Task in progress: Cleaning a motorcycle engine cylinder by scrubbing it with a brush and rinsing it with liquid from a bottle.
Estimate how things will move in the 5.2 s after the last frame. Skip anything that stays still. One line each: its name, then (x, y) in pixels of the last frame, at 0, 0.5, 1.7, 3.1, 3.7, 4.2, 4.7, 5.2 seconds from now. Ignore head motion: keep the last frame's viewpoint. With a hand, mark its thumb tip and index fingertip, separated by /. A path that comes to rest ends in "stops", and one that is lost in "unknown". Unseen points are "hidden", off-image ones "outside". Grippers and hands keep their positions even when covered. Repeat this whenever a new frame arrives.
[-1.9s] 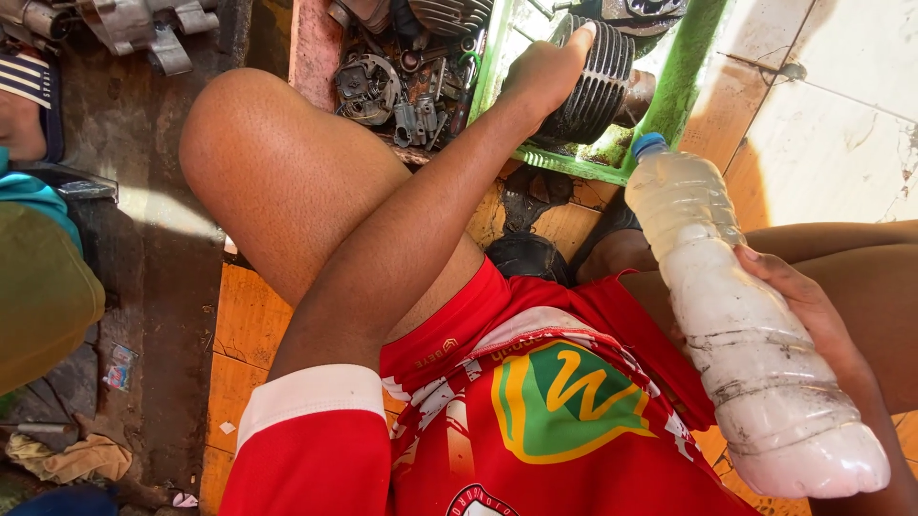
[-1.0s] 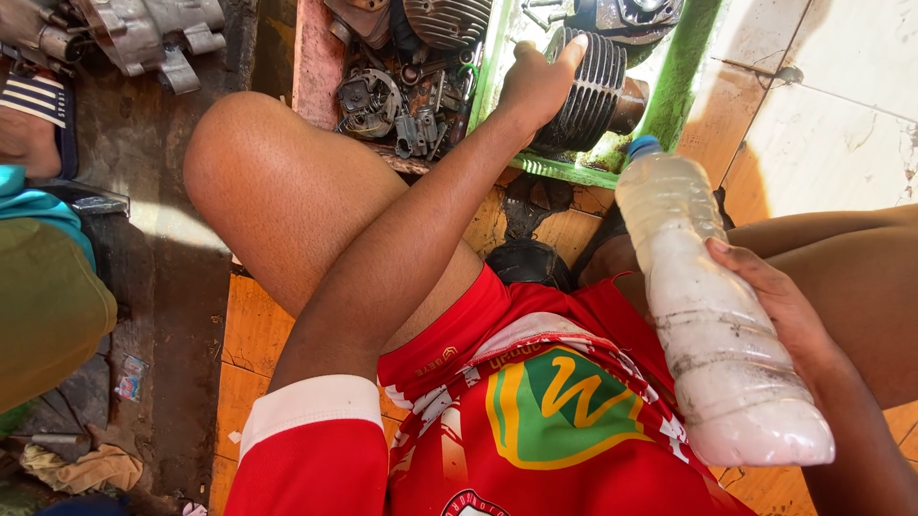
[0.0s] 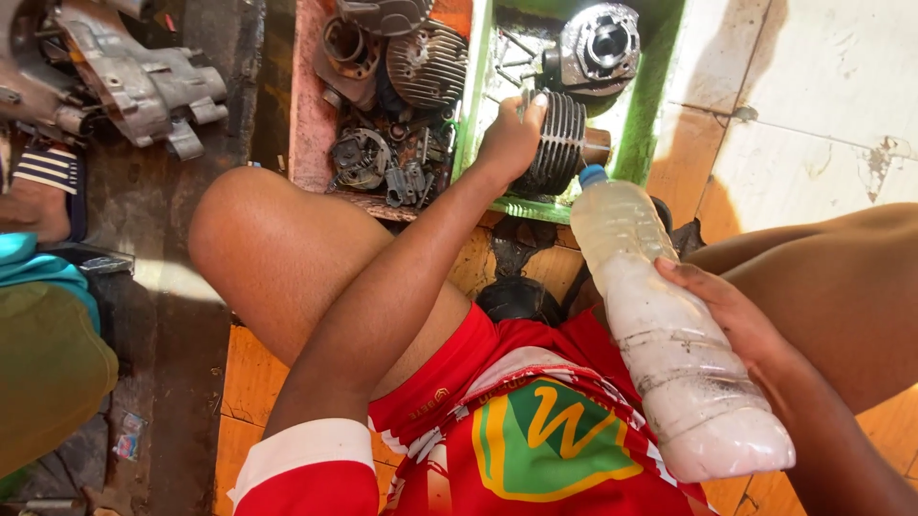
black finned engine cylinder: (555, 143) (556, 142) (557, 139) (566, 121) (563, 136) (556, 141) (561, 127) (559, 127)
plastic bottle with blue cap: (670, 324) (663, 311) (658, 339) (585, 304) (656, 332) (642, 228) (526, 225) (525, 244)
left hand: (537, 101)/(525, 105) (536, 100)/(522, 102) (543, 119)/(522, 102) (529, 119)/(526, 119) (547, 126)/(527, 95) (531, 101)/(531, 106) (543, 117)/(530, 98) (544, 124)/(522, 114)
right hand: (671, 265)/(650, 292) (663, 255)/(641, 282) (656, 278)/(643, 297) (623, 246)/(608, 263) (682, 266)/(669, 294) (662, 236)/(673, 187) (539, 266)/(535, 220) (579, 261)/(555, 229)

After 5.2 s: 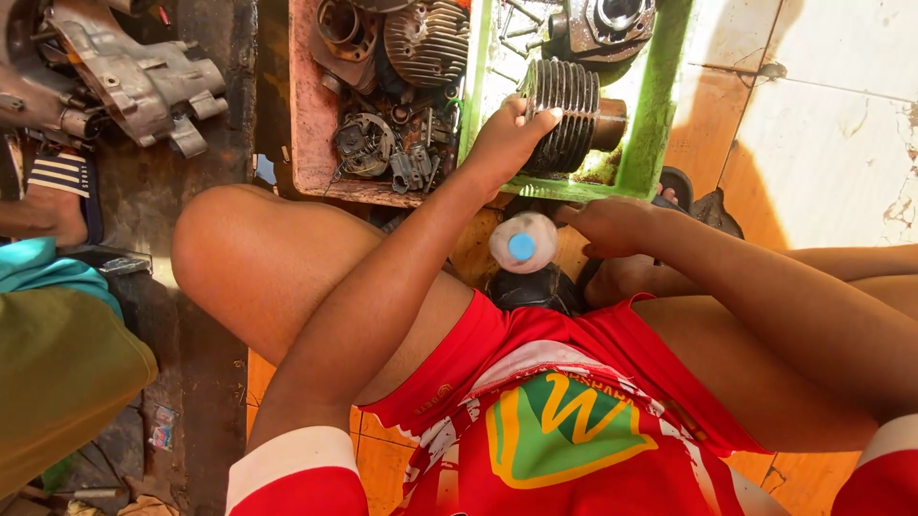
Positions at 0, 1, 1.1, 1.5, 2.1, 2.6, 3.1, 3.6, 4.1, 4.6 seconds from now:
black finned engine cylinder: (567, 116) (572, 123) (574, 123) (570, 125) (565, 125) (562, 139) (555, 143) (561, 151) stops
paintbrush with black-tipped wooden handle: hidden hidden hidden (671, 33) (677, 60) (657, 97) (656, 110) (659, 104) (667, 79) (663, 78)
left hand: (549, 116)/(527, 103) (578, 96)/(546, 109) (576, 97)/(543, 108) (555, 106)/(540, 136) (535, 117)/(522, 104) (533, 132)/(519, 74) (520, 172)/(541, 105) (540, 166)/(548, 105) stops
right hand: (592, 254)/(567, 221) (586, 130)/(587, 128) (590, 134)/(591, 134) (679, 85)/(689, 83) (641, 77)/(650, 89) (623, 129)/(623, 116) (635, 142)/(635, 146) (631, 125)/(635, 129) (629, 98)/(637, 102) (630, 93)/(639, 95)

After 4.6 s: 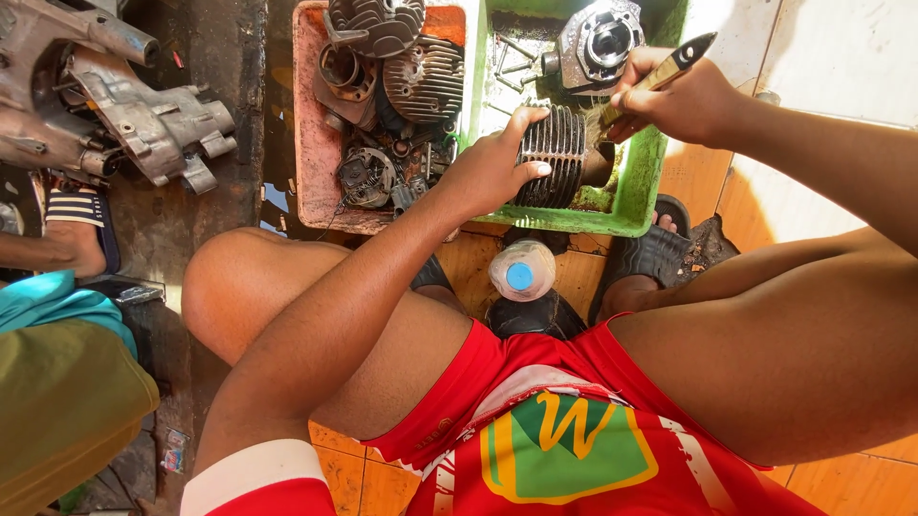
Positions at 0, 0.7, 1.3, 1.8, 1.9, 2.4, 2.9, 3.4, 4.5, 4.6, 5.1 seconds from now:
paintbrush with black-tipped wooden handle: (648, 86) (653, 78) (657, 49) (598, 64) (589, 61) (582, 37) (584, 32) (588, 36) (569, 38) (567, 31) (565, 18)
left hand: (534, 170)/(539, 114) (537, 167)/(538, 111) (535, 165)/(539, 99) (542, 166)/(544, 101) (547, 165)/(546, 98) (551, 165)/(532, 92) (551, 164)/(531, 91) (554, 165)/(534, 92) (553, 166)/(534, 95) (553, 167)/(531, 96) (554, 168)/(526, 103)
right hand: (617, 102)/(625, 104) (622, 92)/(634, 111) (617, 77)/(613, 68) (580, 91)/(576, 82) (571, 91)/(572, 80) (562, 68)/(573, 76) (572, 50)/(572, 64) (577, 52)/(576, 76) (562, 54)/(570, 84) (562, 42)/(562, 63) (552, 26)/(552, 54)

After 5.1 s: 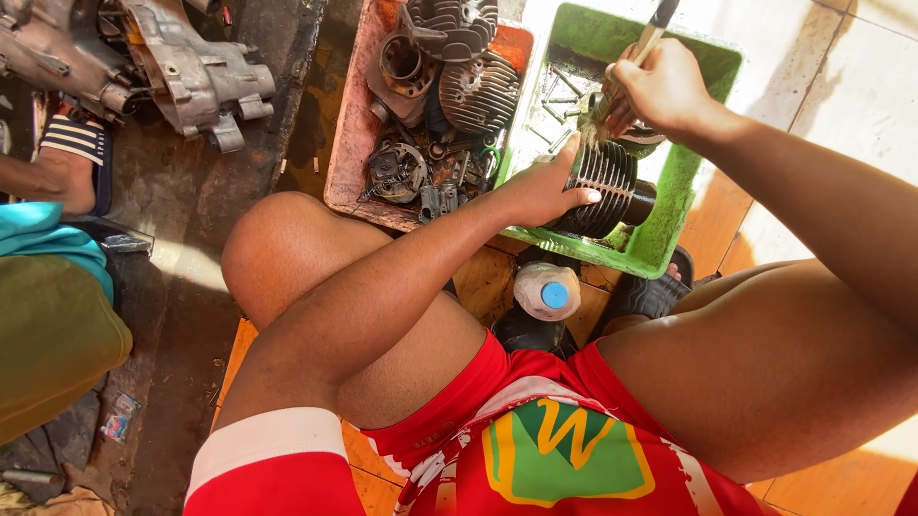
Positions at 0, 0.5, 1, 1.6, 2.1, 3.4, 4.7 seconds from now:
paintbrush with black-tipped wooden handle: (633, 64) (624, 87) (656, 129) (647, 217) (646, 230) (614, 227) (638, 254)
left hand: (588, 196)/(572, 133) (592, 197)/(574, 137) (585, 177)/(582, 136) (594, 160)/(581, 144) (588, 165)/(568, 149) stops
right hand: (620, 68)/(612, 93) (613, 88)/(613, 111) (648, 141)/(630, 133) (633, 221)/(616, 204) (627, 220)/(615, 210) (600, 230)/(606, 220) (629, 263)/(637, 259)

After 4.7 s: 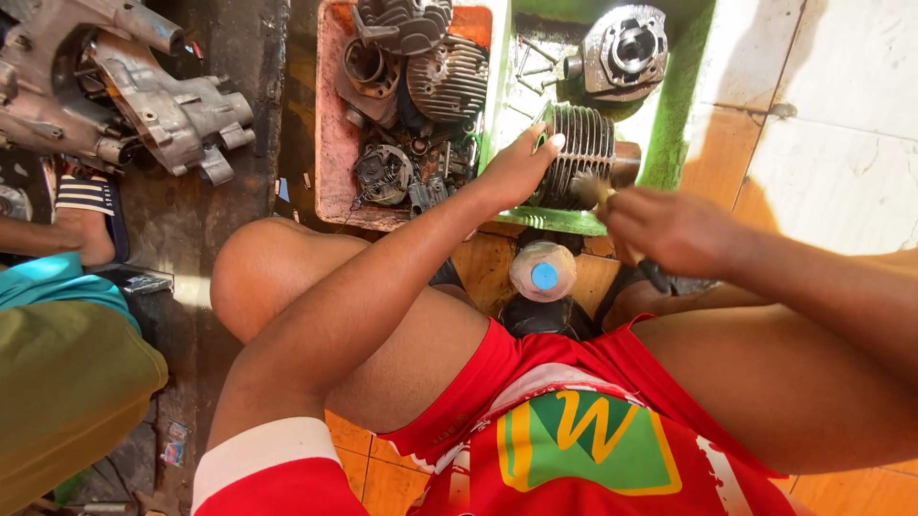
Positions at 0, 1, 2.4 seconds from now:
paintbrush with black-tipped wooden handle: (621, 229) (621, 228) (618, 193)
right hand: (613, 240)/(621, 235) (607, 228)/(606, 228) (607, 200)/(589, 185)

